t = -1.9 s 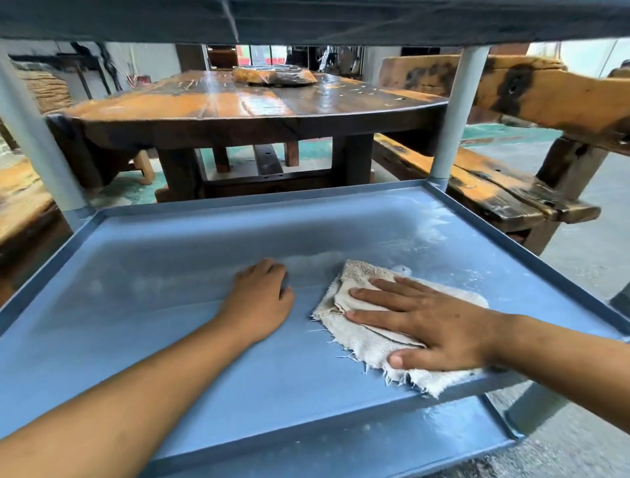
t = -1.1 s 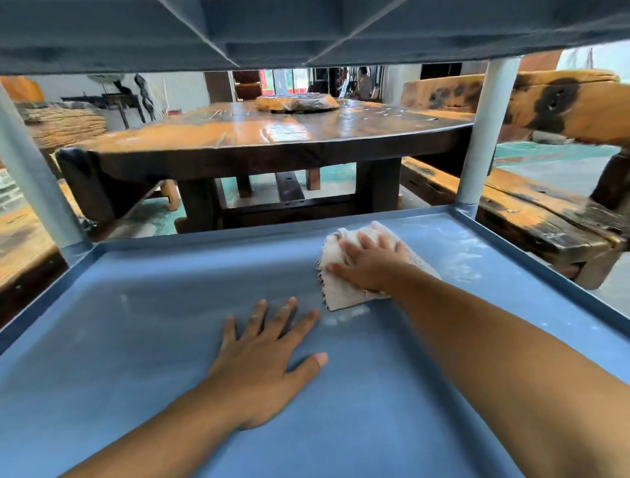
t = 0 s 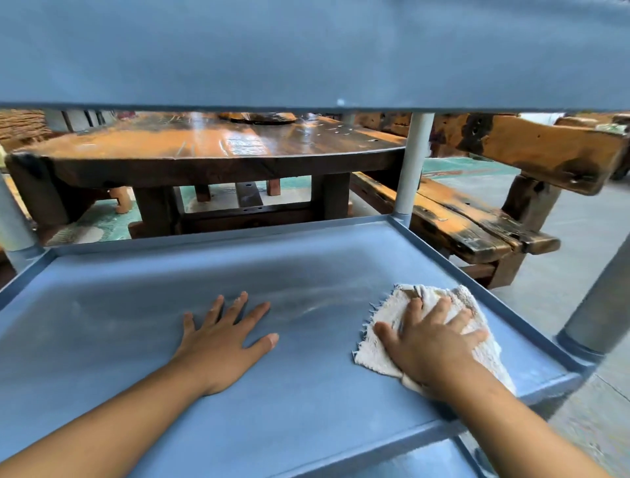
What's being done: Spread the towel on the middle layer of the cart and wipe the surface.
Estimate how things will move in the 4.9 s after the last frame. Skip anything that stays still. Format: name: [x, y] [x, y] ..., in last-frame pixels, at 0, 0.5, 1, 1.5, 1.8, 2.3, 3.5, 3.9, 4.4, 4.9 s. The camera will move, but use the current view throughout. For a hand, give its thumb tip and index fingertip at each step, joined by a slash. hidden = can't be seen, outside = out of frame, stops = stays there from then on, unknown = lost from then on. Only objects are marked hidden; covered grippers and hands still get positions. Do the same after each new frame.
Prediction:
white frayed towel: [433, 337] [398, 284] [399, 274] [476, 352] [447, 321] [348, 347] [500, 367] [516, 389] [444, 428] [317, 477]
left hand: [273, 336]/[266, 298] [270, 338]/[265, 297] [272, 336]/[266, 296] [274, 338]/[268, 300] [272, 336]/[268, 299] [270, 331]/[267, 299] [269, 324]/[267, 296] [268, 324]/[266, 296] [267, 324]/[264, 298] [249, 331]/[251, 309]
right hand: [378, 320]/[419, 296] [355, 272]/[391, 252] [354, 263]/[391, 246] [419, 331]/[466, 305] [386, 305]/[433, 282] [278, 347]/[320, 298] [449, 359]/[492, 332] [516, 396]/[539, 416] [443, 432]/[445, 418] outside/[322, 467]

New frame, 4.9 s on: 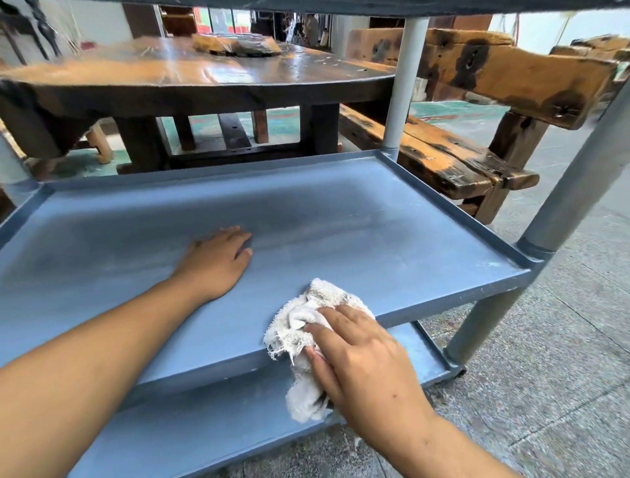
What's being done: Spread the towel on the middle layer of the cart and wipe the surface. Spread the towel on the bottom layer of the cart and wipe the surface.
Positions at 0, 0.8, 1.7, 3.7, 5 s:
white frayed towel: [310, 335] [502, 299] [244, 423] [177, 362] [169, 378]
left hand: [247, 247]/[248, 231] [250, 249]/[248, 229] [188, 411]/[204, 406] [132, 392]/[147, 374] [126, 425]/[122, 395]
right hand: [313, 346]/[314, 332] [502, 301]/[504, 306] [255, 436]/[244, 414] [216, 355]/[215, 350] [128, 409]/[131, 373]

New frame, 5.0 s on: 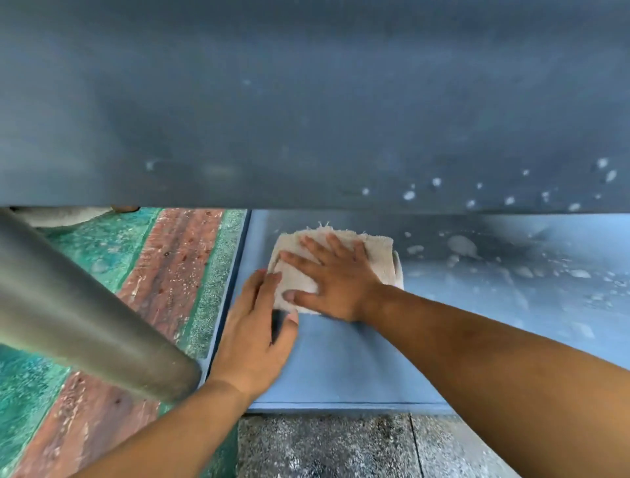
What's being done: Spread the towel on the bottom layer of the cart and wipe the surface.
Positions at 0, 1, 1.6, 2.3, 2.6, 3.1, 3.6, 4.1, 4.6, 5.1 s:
white frayed towel: [335, 270] [351, 245] [424, 334] [507, 255] outside [466, 250] [491, 331] [488, 316] [613, 275] outside
left hand: [294, 313]/[282, 273] [305, 312]/[295, 286] [333, 302]/[333, 277] [389, 321]/[370, 274] [399, 323]/[377, 275] [403, 323]/[374, 274] [393, 324]/[371, 277] [435, 318]/[403, 283] [447, 324]/[423, 278] [440, 321]/[420, 277]
right hand: [287, 293]/[284, 252] [307, 264]/[306, 231] [418, 392]/[382, 346] [460, 233]/[462, 233] [604, 241]/[620, 234] [431, 250]/[428, 221] [496, 368]/[459, 331] [450, 323]/[428, 284] [568, 253]/[569, 225] outside

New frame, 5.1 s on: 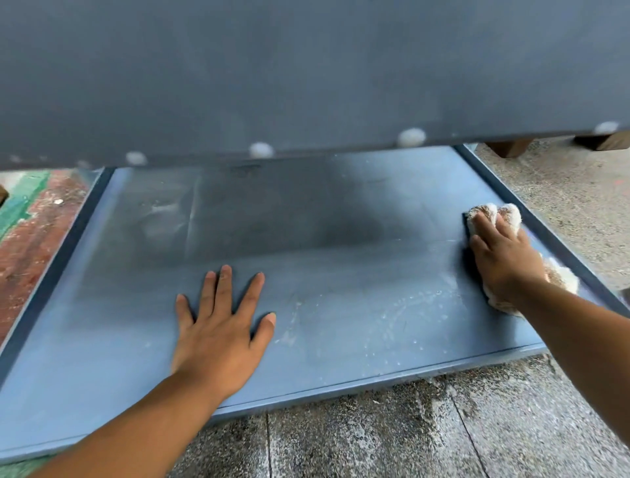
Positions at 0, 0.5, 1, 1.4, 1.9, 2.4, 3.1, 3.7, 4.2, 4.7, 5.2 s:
white frayed towel: [514, 260] [336, 305] [306, 314] [454, 291] [547, 271] [508, 286] [177, 355] [306, 324] [549, 285] [563, 275] [355, 346]
left hand: [266, 313]/[255, 270] [250, 308]/[250, 272] [243, 309]/[235, 272] [249, 308]/[235, 271] [250, 306]/[236, 270] [160, 345]/[160, 296] [107, 329]/[119, 288] [143, 347]/[148, 300] [142, 346]/[145, 308] [146, 340]/[146, 305] [146, 389]/[166, 313]
right hand: [474, 236]/[476, 215] [284, 290]/[289, 251] [268, 319]/[261, 275] [416, 283]/[414, 240] [530, 268]/[523, 238] [475, 280]/[475, 247] [124, 378]/[116, 311] [275, 332]/[265, 285] [519, 285]/[518, 245] [550, 301]/[556, 271] [372, 374]/[336, 334]

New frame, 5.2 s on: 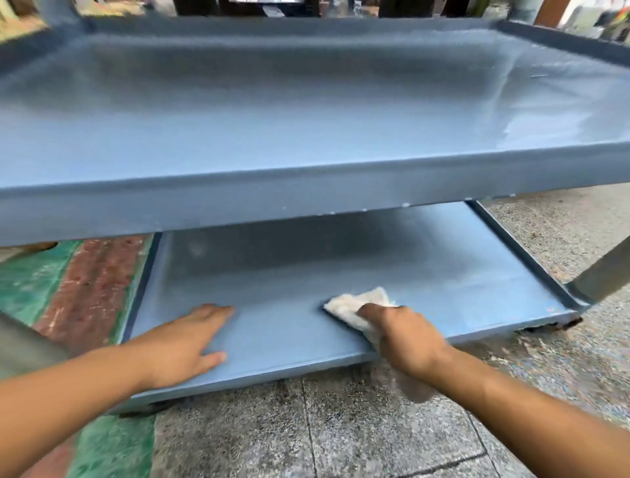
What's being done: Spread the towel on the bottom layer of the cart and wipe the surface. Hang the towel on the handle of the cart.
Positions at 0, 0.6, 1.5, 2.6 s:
white frayed towel: [372, 320] outside hidden hidden
left hand: [229, 351]/[236, 301] outside unknown
right hand: [384, 337]/[358, 313] [106, 437]/[67, 396] unknown

